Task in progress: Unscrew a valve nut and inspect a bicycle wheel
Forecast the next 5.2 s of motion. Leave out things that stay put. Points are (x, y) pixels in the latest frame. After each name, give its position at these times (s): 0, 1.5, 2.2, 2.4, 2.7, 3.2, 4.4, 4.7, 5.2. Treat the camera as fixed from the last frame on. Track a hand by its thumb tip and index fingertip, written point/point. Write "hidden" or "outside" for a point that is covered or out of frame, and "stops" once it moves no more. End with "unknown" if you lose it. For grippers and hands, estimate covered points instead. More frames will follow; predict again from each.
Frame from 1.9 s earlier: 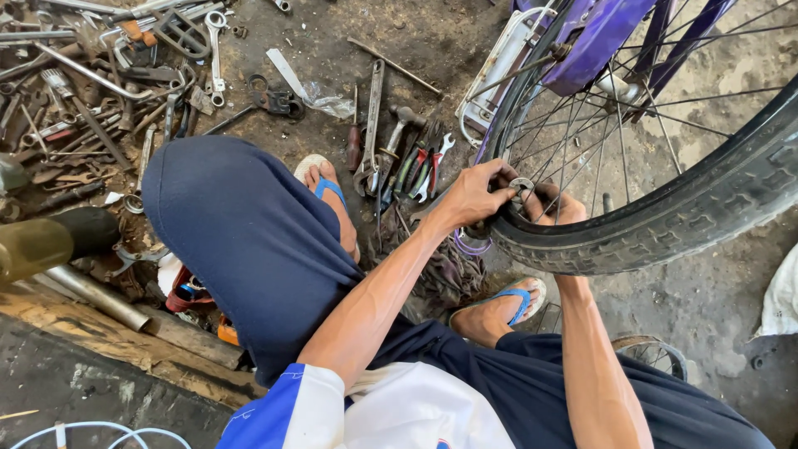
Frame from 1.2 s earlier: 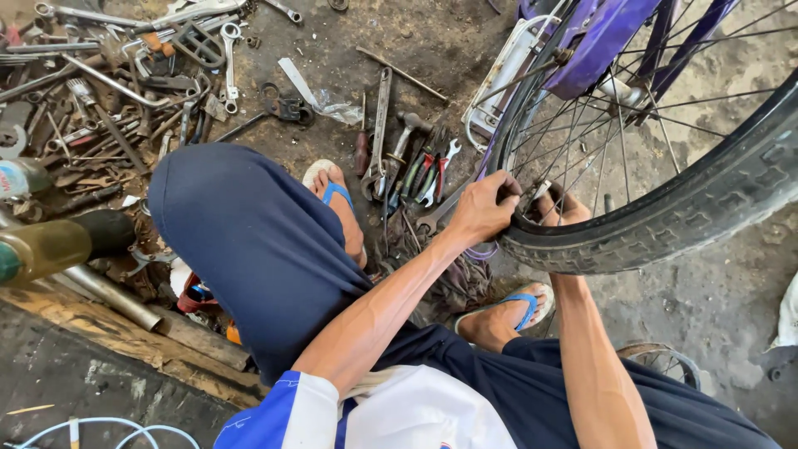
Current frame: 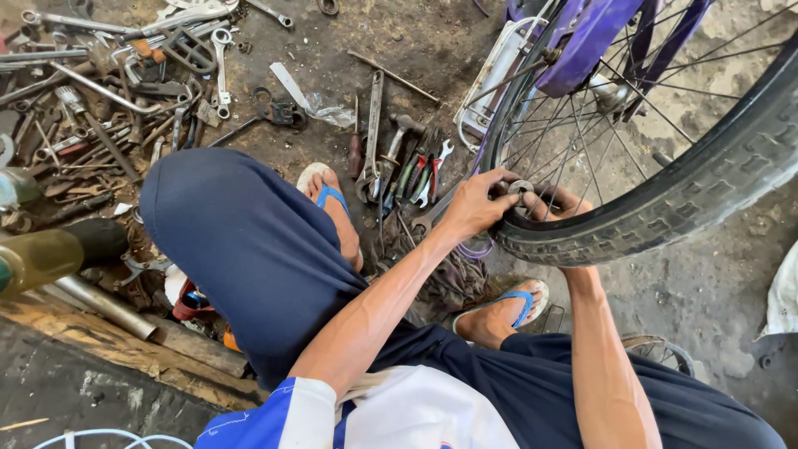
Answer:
round metal spoke wrench: (520, 192) (530, 202) (536, 215) (533, 213) (532, 212) (534, 214) (533, 205) stops
bicycle wheel with black tire: (633, 115) (626, 166) (632, 147) (630, 144) (625, 140) (632, 141) (621, 133) stops
left hand: (521, 198)/(522, 178) (520, 211)/(525, 191) (524, 221)/(528, 204) (519, 218)/(526, 202) (521, 216)/(524, 203) (528, 219)/(529, 213) (518, 208)/(528, 192) (520, 210)/(529, 192) (524, 214)/(523, 199)
right hand: (531, 196)/(536, 194) (535, 208)/(538, 206) (541, 219)/(542, 215) (536, 223)/(539, 219) (535, 222)/(538, 222) (534, 212)/(531, 211) (541, 209)/(549, 205) (537, 212)/(550, 199) (537, 211)/(544, 198)

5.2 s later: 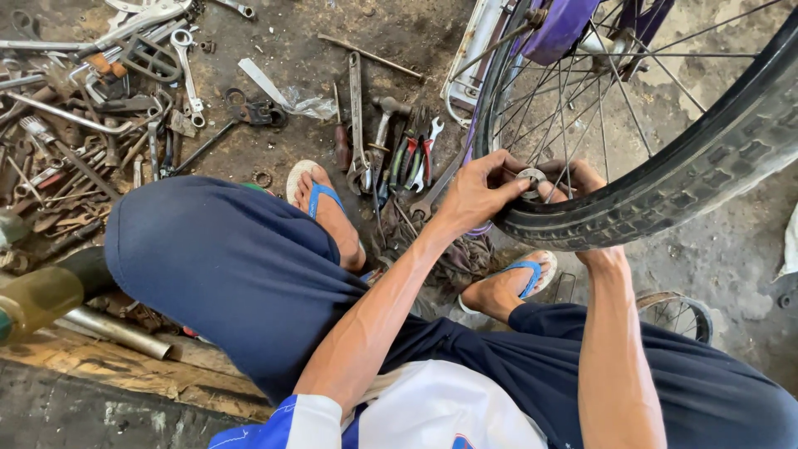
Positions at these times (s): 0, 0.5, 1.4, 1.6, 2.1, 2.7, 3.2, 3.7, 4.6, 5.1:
left hand: (527, 188)/(524, 172) (525, 181)/(529, 175) (514, 182)/(518, 163) (521, 188)/(518, 176) (517, 181)/(516, 167) (526, 187)/(524, 180) (524, 184)/(519, 175) (512, 184)/(524, 177) (504, 193)/(518, 172) (515, 187)/(513, 178)
right hand: (541, 184)/(546, 168) (530, 178)/(535, 169) (528, 182)/(538, 170) (525, 178)/(532, 171) (527, 174)/(529, 162) (531, 166)/(520, 167) (532, 171)/(534, 162) (542, 168)/(525, 159) (538, 172)/(539, 160) (534, 171)/(530, 162)

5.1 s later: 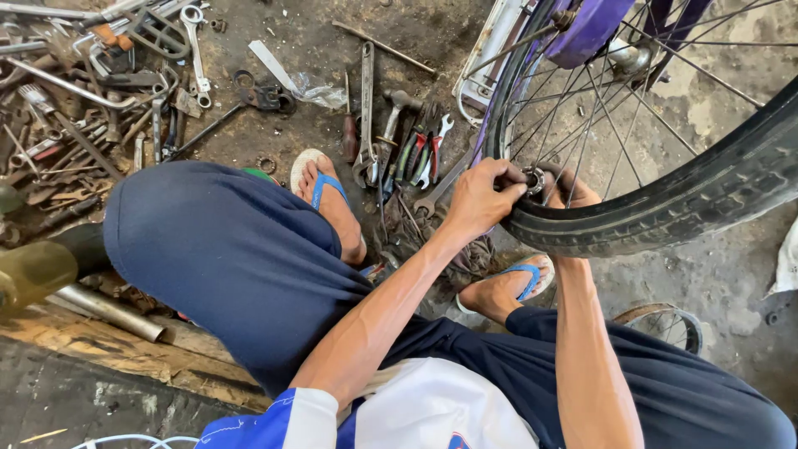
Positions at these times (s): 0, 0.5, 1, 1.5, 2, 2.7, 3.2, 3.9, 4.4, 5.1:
round metal spoke wrench: (534, 180) (535, 174) (531, 174) (549, 173) (536, 183) (536, 182) (542, 181) (539, 180) (550, 175) (532, 185)
left hand: (526, 191)/(524, 181) (531, 189)/(526, 176) (530, 187)/(533, 175) (506, 174)/(521, 165) (517, 188)/(528, 169) (525, 194)/(524, 184) (532, 192)/(530, 181) (534, 192)/(529, 173) (534, 192)/(529, 192) (523, 190)/(530, 168)
right hand: (545, 176)/(542, 167) (552, 173)/(541, 166) (542, 175)/(542, 161) (561, 176)/(556, 175) (546, 185)/(552, 177) (546, 184)/(548, 174) (551, 177)/(536, 170) (542, 177)/(543, 163) (562, 181)/(561, 176) (543, 190)/(545, 181)

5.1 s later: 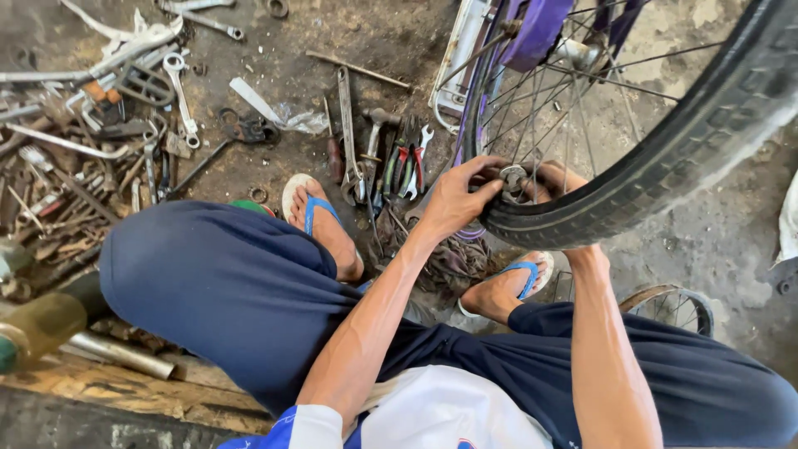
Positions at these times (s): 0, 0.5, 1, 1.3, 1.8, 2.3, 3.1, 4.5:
bicycle wheel with black tire: (611, 87) (608, 84) (584, 83) (581, 82) (586, 78) (603, 77) (599, 78) (599, 86)
left hand: (503, 186)/(507, 163) (517, 193)/(514, 175) (515, 204)/(506, 176) (507, 183)/(499, 174) (502, 181)/(496, 171) (513, 172)/(506, 165) (509, 191)/(512, 188) (501, 181)/(498, 173)
right hand: (524, 183)/(526, 174) (515, 196)/(525, 170) (504, 188)/(510, 184) (504, 189)/(509, 184) (510, 185)/(513, 179) (525, 180)/(528, 173) (522, 171)/(523, 165) (503, 161)/(509, 166)

